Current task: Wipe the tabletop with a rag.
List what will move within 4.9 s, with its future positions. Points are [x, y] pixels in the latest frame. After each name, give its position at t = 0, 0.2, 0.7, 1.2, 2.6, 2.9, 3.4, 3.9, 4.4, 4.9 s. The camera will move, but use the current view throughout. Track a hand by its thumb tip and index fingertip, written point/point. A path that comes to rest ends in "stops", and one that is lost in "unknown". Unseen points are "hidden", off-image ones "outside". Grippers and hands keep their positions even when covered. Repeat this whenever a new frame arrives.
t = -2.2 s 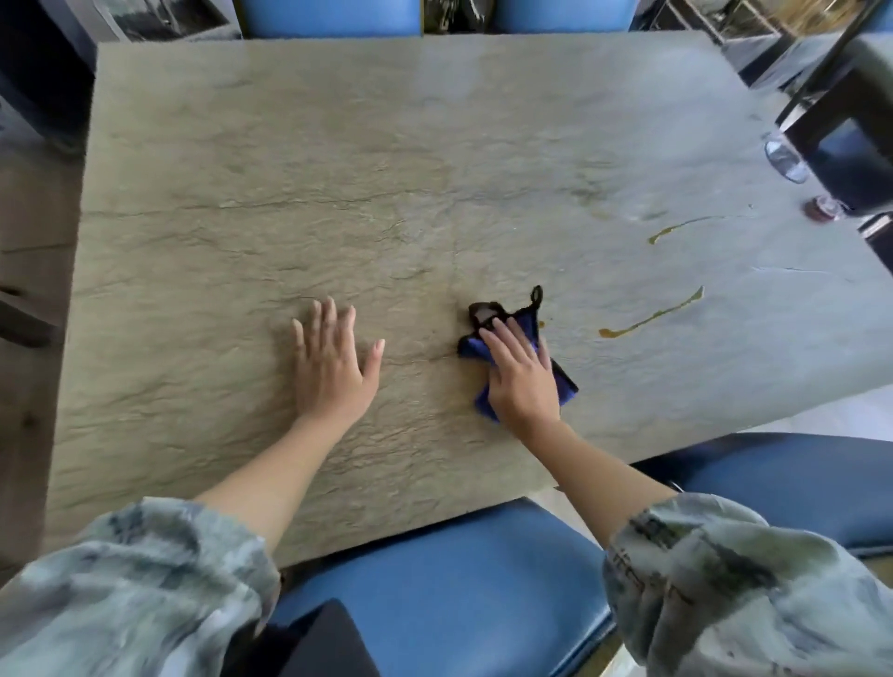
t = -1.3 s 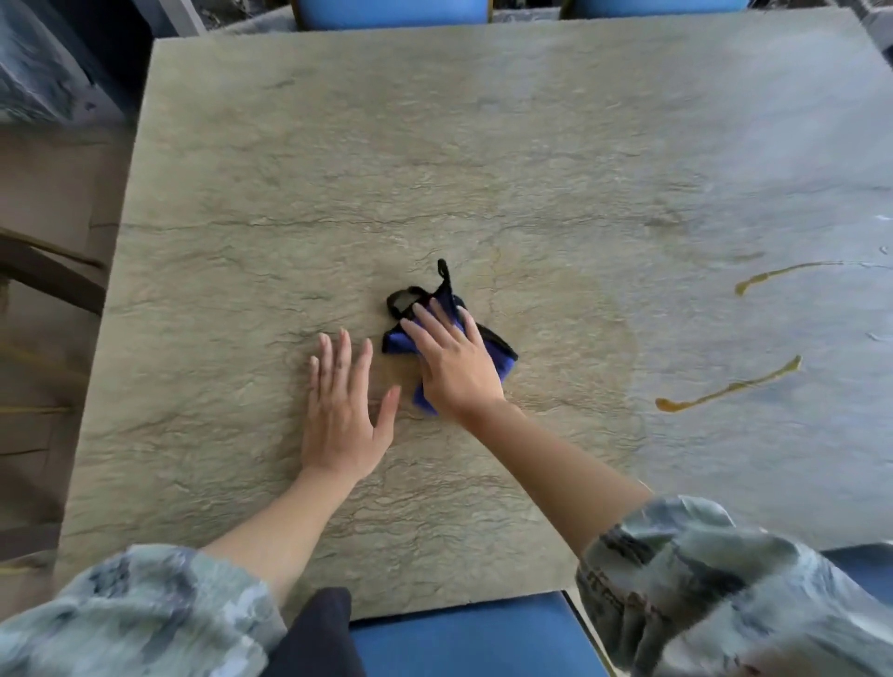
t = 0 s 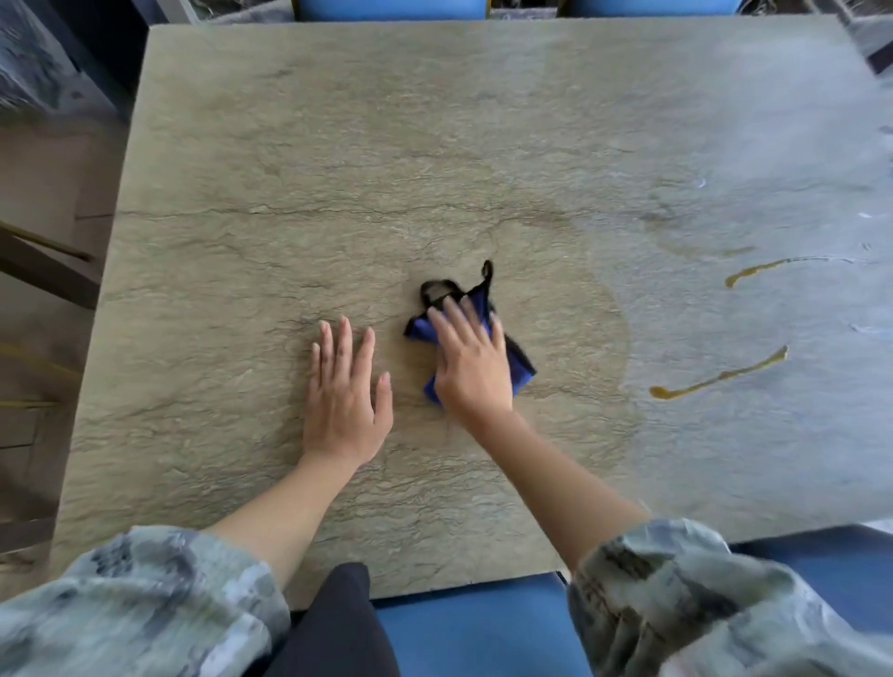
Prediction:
blue rag with black trim: [467, 339] [522, 422] [434, 485] [605, 441] [748, 374] [775, 411] [751, 423] [637, 474] [789, 438] outside
left hand: [383, 373]/[363, 331] [380, 376]/[364, 332] [375, 376]/[366, 336] [395, 370]/[357, 327] [576, 381]/[538, 349] [576, 381]/[538, 351] [573, 380]/[541, 348] [584, 386]/[531, 348] [671, 398]/[614, 357] [801, 356]/[750, 329]
right hand: [445, 354]/[436, 313] [503, 436]/[484, 398] [417, 513]/[387, 471] [587, 460]/[558, 415] [731, 384]/[718, 337] [761, 435]/[729, 390] [728, 428]/[724, 382] [620, 502]/[592, 446] [793, 461]/[734, 428] outside

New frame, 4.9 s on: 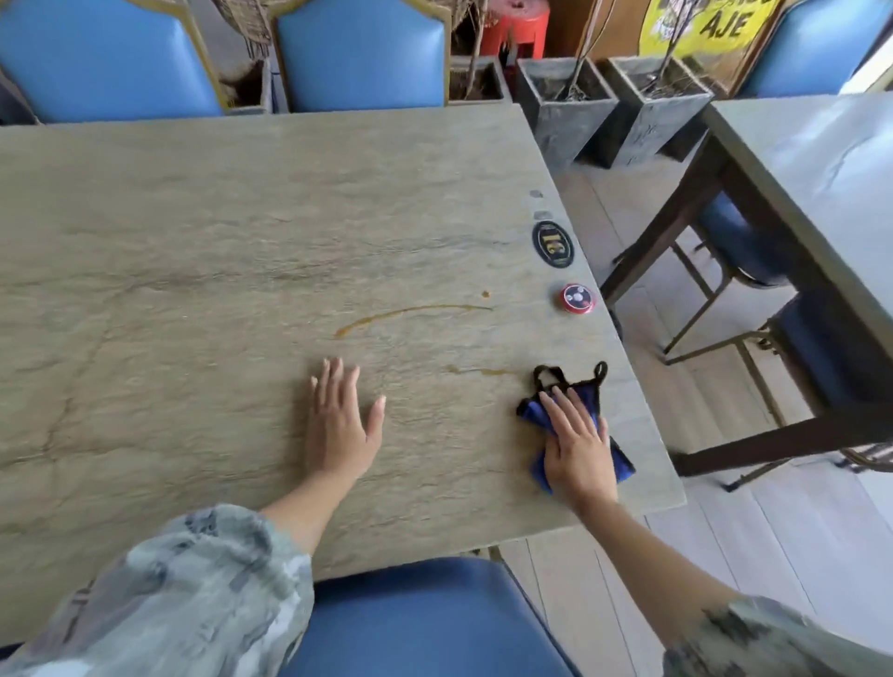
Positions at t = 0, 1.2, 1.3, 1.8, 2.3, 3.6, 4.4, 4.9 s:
blue rag with black trim: [572, 430] [535, 413] [558, 446] [590, 364] [531, 331] [345, 307] [334, 261] [442, 269]
left hand: [380, 398]/[357, 375] [376, 397]/[352, 371] [377, 399]/[351, 373] [383, 398]/[357, 371] [303, 333]/[274, 323] [282, 333]/[257, 321] [286, 336]/[257, 319] [262, 308]/[244, 306]
right hand: [554, 433]/[545, 395] [516, 427]/[505, 393] [541, 458]/[525, 423] [572, 357]/[578, 333] [511, 324]/[510, 298] [327, 312]/[313, 290] [310, 267]/[304, 244] [420, 267]/[420, 251]

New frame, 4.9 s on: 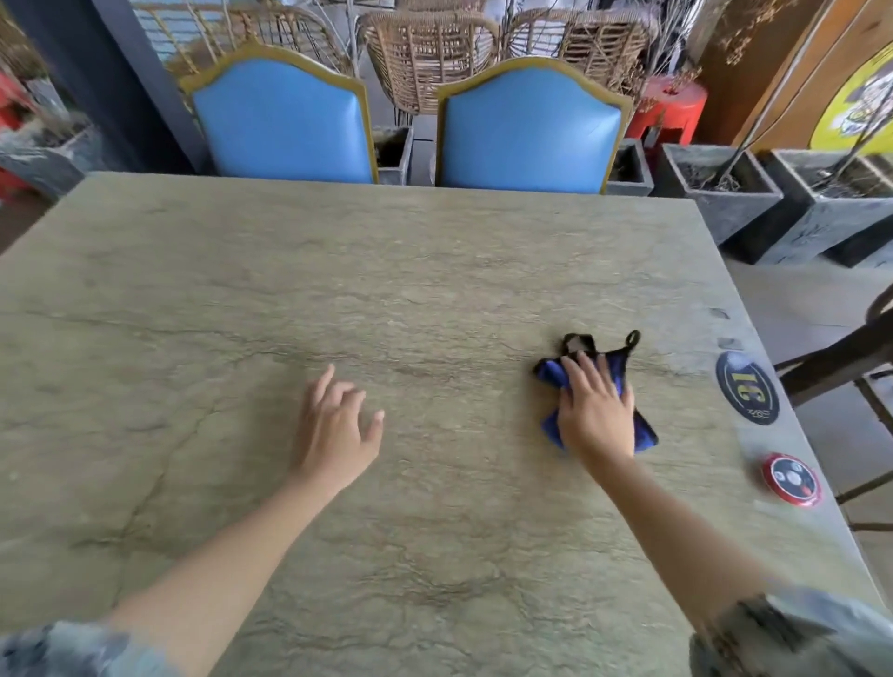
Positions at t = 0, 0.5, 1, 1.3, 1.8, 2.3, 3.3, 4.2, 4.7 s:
blue rag with black trim: [593, 395] [492, 306] [399, 389] [447, 353] [464, 498] [296, 492] outside outside outside
left hand: [378, 412]/[357, 398] [309, 373]/[296, 349] [300, 374]/[292, 347] [303, 375]/[293, 346] [244, 416]/[266, 394] [187, 496]/[193, 452] [322, 614]/[331, 548] outside outside
right hand: [566, 388]/[566, 365] [467, 297]/[474, 279] [373, 393]/[361, 364] [415, 344]/[420, 317] [423, 512]/[420, 467] [256, 509]/[250, 461] outside/[618, 665] outside unknown

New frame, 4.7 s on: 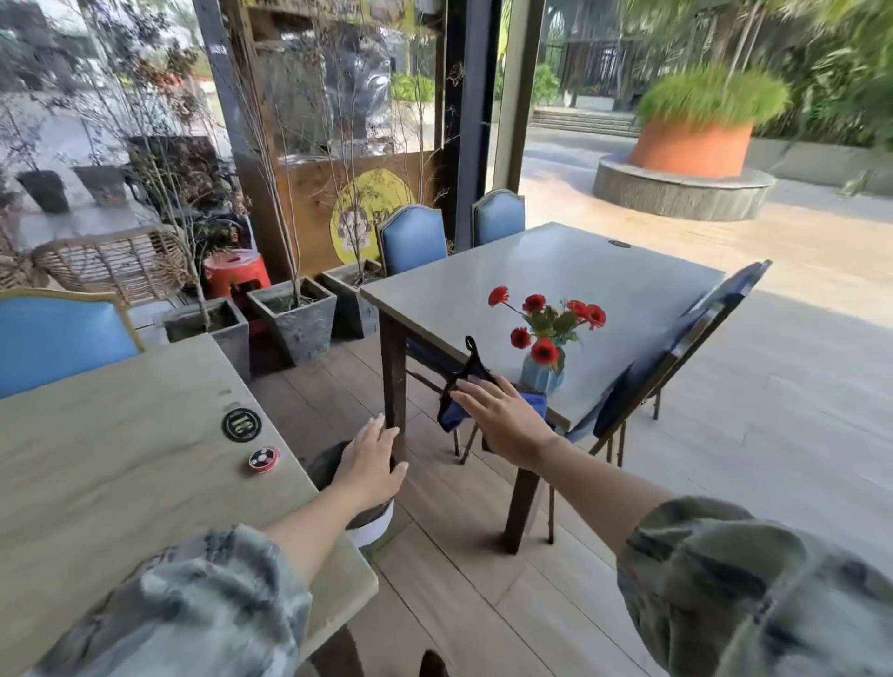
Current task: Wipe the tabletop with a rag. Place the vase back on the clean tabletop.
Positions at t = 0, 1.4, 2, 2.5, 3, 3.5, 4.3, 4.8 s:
blue rag with black trim: [486, 402] [465, 334] [465, 334] [465, 334] [465, 334] [465, 334] hidden hidden
light blue vase with red flowers: [543, 367] [543, 367] [542, 372] [520, 369] [398, 369] [93, 552] outside outside
left hand: [406, 456]/[394, 421] [432, 378]/[418, 377] [478, 434]/[456, 422] [464, 449]/[437, 436] [330, 476]/[286, 456] outside outside outside
right hand: [489, 418]/[453, 390] [451, 370]/[462, 363] [535, 385]/[562, 361] [518, 385]/[539, 357] [394, 392]/[418, 358] [40, 650]/[130, 537] outside outside

